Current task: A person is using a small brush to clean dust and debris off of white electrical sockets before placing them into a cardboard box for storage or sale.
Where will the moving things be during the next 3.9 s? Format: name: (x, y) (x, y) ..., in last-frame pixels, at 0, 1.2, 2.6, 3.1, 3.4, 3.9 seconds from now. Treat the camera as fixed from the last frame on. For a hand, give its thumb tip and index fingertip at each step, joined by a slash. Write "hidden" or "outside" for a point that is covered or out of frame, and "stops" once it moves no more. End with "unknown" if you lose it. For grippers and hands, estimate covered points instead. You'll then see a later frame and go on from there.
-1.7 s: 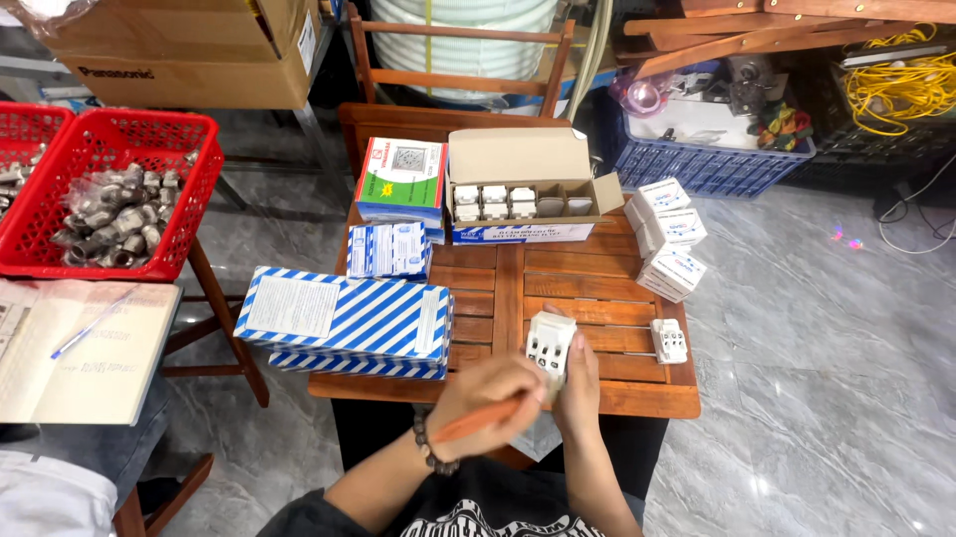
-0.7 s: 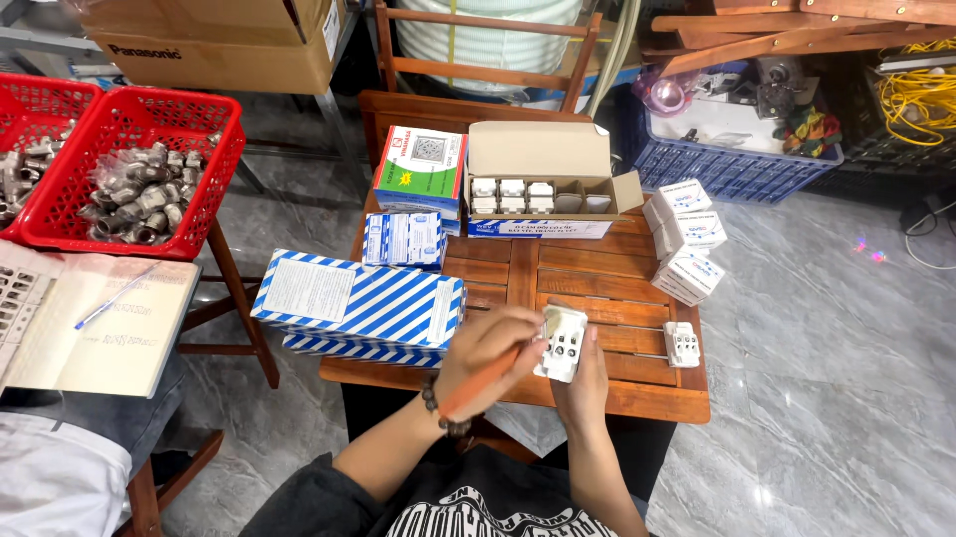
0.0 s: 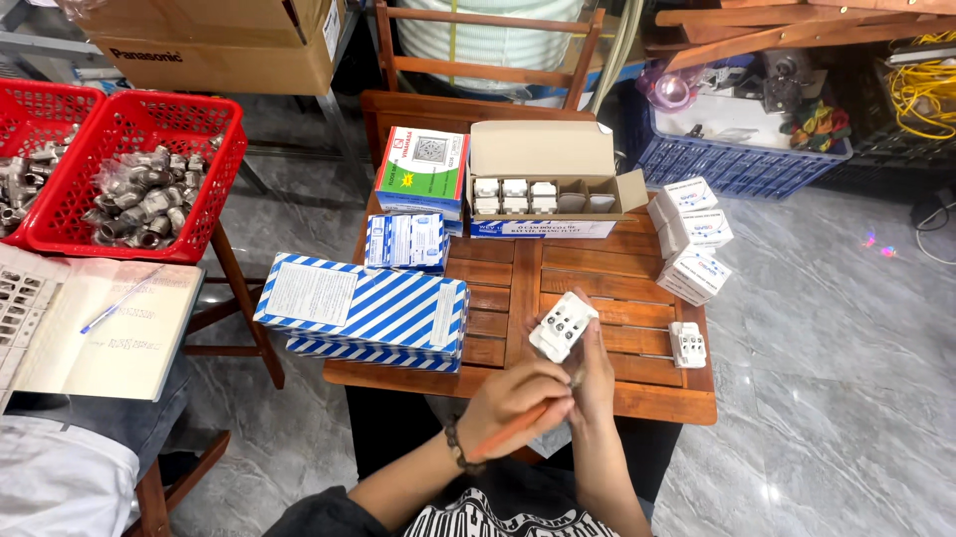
small orange-handled brush: (520, 425) (482, 362) (495, 413) (494, 421) (486, 402) (490, 411)
white electrical socket: (563, 327) (554, 357) (575, 354) (574, 351) (577, 360) (565, 361)
left hand: (560, 386)/(556, 392) (525, 331)/(516, 357) (543, 380)/(527, 405) (555, 399)/(542, 412) (542, 377)/(546, 390) (552, 379)/(541, 396)
right hand: (596, 317)/(573, 299) (583, 331)/(550, 342) (609, 324)/(568, 334) (607, 324)/(564, 331) (588, 347)/(574, 319) (596, 329)/(558, 335)

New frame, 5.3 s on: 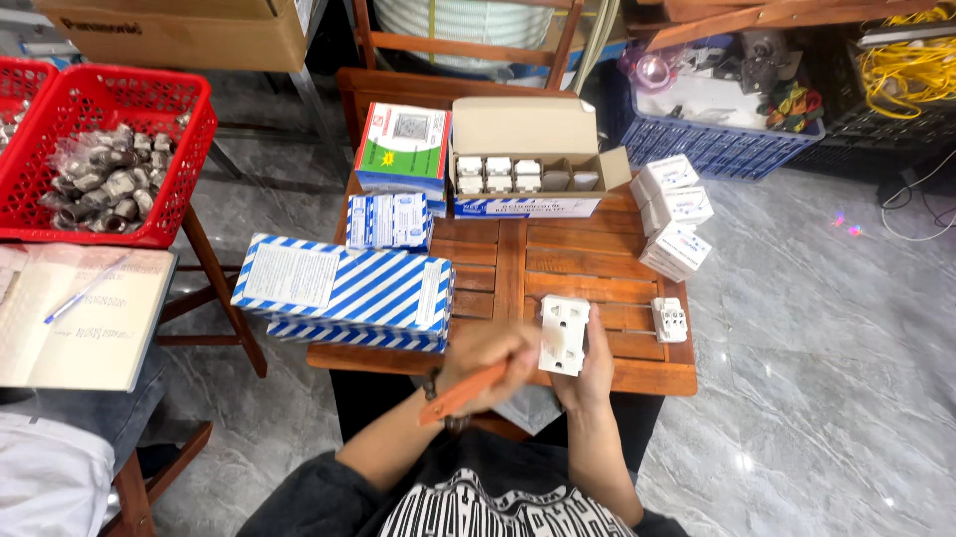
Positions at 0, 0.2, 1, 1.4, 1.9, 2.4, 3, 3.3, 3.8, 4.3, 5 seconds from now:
small orange-handled brush: (478, 383) (486, 393) (457, 369) (473, 389) (488, 350) (490, 350) (492, 357) (495, 358) (487, 359) stops
white electrical socket: (563, 334) (561, 338) (554, 344) (563, 338) (609, 154) (563, 146) (557, 163) stops
white electrical socket: (669, 319) (669, 319) (669, 319) (669, 319) (669, 319) (669, 319) (669, 319) (669, 319) (669, 319) (663, 314) (595, 281)
left hand: (539, 354)/(529, 374) (536, 367)/(523, 381) (510, 340)/(511, 358) (527, 361)/(528, 377) (515, 342)/(513, 365) (515, 342)/(503, 362) (517, 346)/(506, 363) (517, 346)/(507, 363) (514, 349)/(505, 366) (511, 352)/(505, 369) (517, 355)/(516, 349)
right hand: (595, 302)/(546, 298) (596, 305)/(540, 301) (574, 311)/(529, 313) (587, 303)/(547, 301) (621, 153)/(625, 132) (565, 154)/(568, 130) (558, 170)/(561, 153) (561, 170)/(553, 162) (648, 157)/(645, 134) (645, 310)/(680, 297) (622, 270)/(592, 250)

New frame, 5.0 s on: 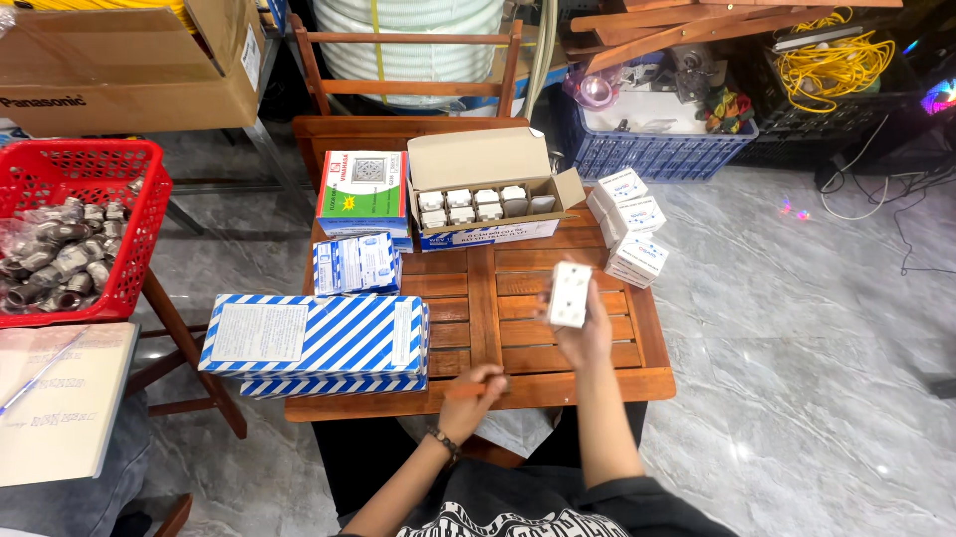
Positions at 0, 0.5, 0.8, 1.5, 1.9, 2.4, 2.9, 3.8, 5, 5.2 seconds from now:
small orange-handled brush: (472, 391) (482, 370) (497, 411) (498, 419) (493, 410) (480, 415) (481, 412) (465, 375) (485, 412) (476, 396)
white electrical socket: (569, 294) (539, 334) (534, 334) (540, 340) (548, 342) (546, 344) (543, 343) (537, 348) stops
left hand: (504, 376)/(503, 369) (526, 341)/(531, 335) (535, 385)/(542, 379) (533, 391)/(540, 389) (524, 394)/(535, 391) (527, 403)/(535, 401) (526, 391)/(533, 387) (511, 357)/(518, 357) (523, 384)/(527, 385) (520, 374)/(528, 375)
right hand: (593, 280)/(563, 264) (565, 314)/(537, 292) (561, 317)/(529, 296) (563, 316)/(530, 303) (573, 315)/(538, 299) (556, 324)/(531, 306) (553, 320)/(526, 316) (550, 323)/(513, 302) (558, 317)/(524, 317) (558, 320)/(524, 319)

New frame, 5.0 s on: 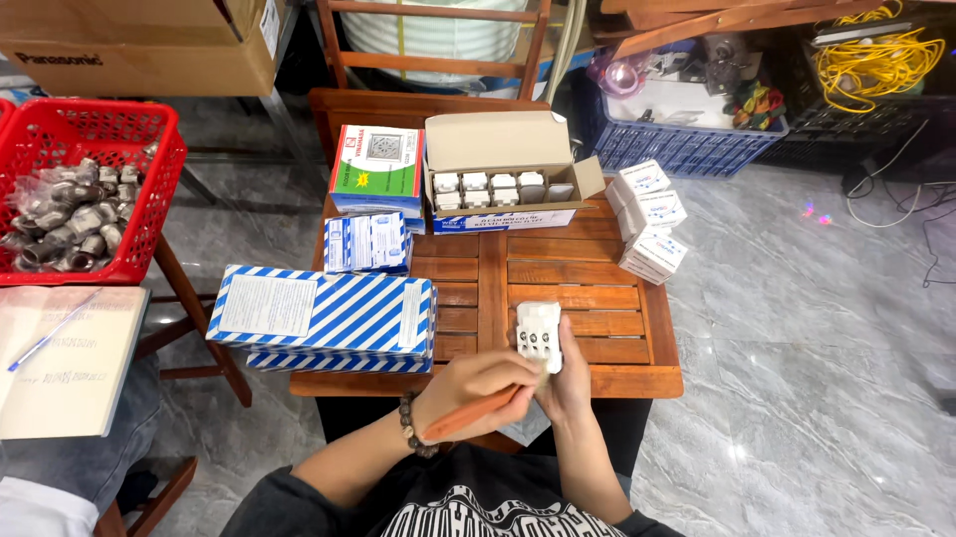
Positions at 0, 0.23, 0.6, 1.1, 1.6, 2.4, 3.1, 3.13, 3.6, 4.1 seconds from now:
small orange-handled brush: (484, 406) (476, 389) (487, 412) (465, 386) (456, 397) (463, 406) (491, 439) (477, 432) (454, 377) (459, 406)
white electrical socket: (539, 336) (538, 339) (537, 337) (552, 333) (549, 332) (545, 327) (555, 335) (554, 335) (534, 358) (537, 353)
left hand: (525, 381)/(530, 381) (523, 370)/(530, 372) (531, 381)/(537, 379) (506, 363)/(513, 362) (509, 368)/(512, 371) (514, 368)/(515, 363) (541, 402)/(545, 397) (532, 392)/(536, 387) (505, 352)/(512, 352) (511, 377)/(515, 383)
right hand: (566, 314)/(530, 310) (565, 317)/(531, 313) (566, 319)/(530, 316) (579, 312)/(537, 300) (574, 315)/(547, 288) (578, 330)/(567, 307) (587, 317)/(546, 310) (585, 316)/(543, 310) (550, 329)/(517, 320) (556, 324)/(514, 307)

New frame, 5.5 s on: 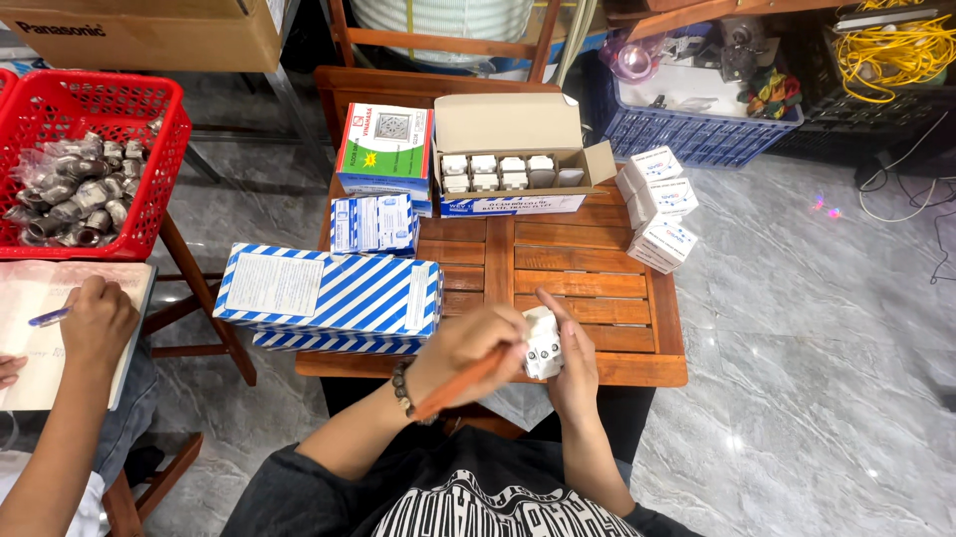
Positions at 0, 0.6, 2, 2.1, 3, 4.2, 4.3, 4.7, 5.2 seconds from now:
small orange-handled brush: (469, 377) (487, 363) (448, 343) (434, 333) (484, 383) (459, 426) (436, 372) (436, 359) (447, 419)
white electrical socket: (541, 343) (530, 345) (548, 373) (562, 373) (548, 347) (544, 356) (539, 362) (538, 370) (534, 354)
left hand: (523, 347)/(513, 354) (529, 360)/(508, 369) (501, 354)/(490, 372) (481, 344)/(477, 365) (532, 344)/(528, 360) (509, 390)/(482, 410) (489, 346)/(434, 375) (491, 339)/(486, 364) (508, 404)/(505, 412)
right hand: (573, 323)/(546, 294) (566, 336)/(522, 312) (598, 362)/(540, 336) (610, 402)/(555, 332) (584, 323)/(533, 321) (559, 323)/(526, 317) (554, 327)/(524, 327) (550, 332)/(517, 334) (554, 324)/(519, 305)

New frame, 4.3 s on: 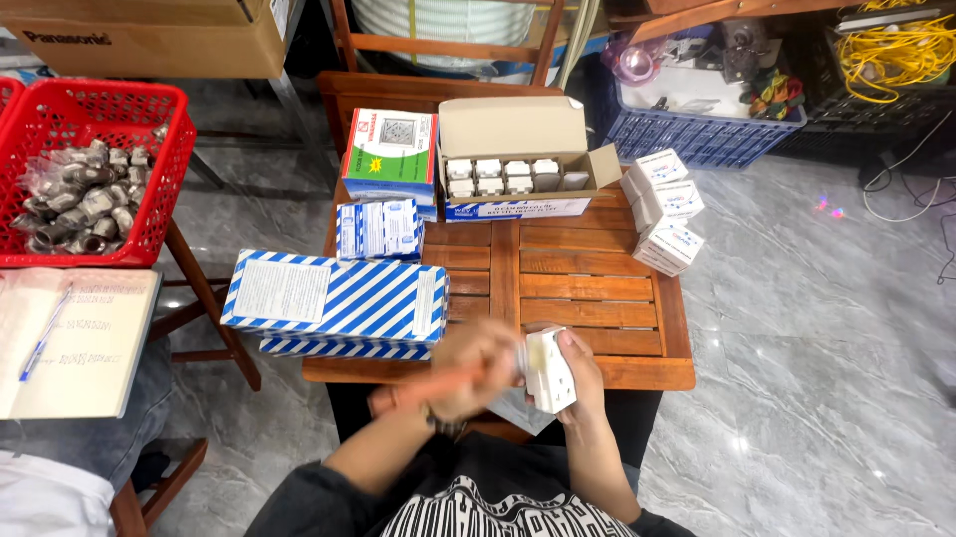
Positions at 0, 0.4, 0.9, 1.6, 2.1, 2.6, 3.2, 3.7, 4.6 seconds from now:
small orange-handled brush: (448, 380) (447, 366) (458, 427) (452, 356) (452, 380) (468, 397) (491, 359) stops
white electrical socket: (548, 368) (546, 376) (543, 360) (546, 371) (537, 356) (563, 342) (577, 140) (557, 171) (540, 185)
left hand: (500, 353)/(447, 384) (502, 346)/(497, 372) (519, 412)/(516, 420) (505, 337)/(499, 359) (500, 345)/(494, 364) (519, 363)/(518, 378) stops
right hand: (562, 333)/(532, 332) (558, 338)/(525, 340) (563, 330)/(527, 310) (559, 356)/(519, 314) (562, 327)/(516, 317) (598, 311)/(540, 300) (584, 127)/(597, 114) (546, 171)/(563, 161) (537, 223)/(532, 177)

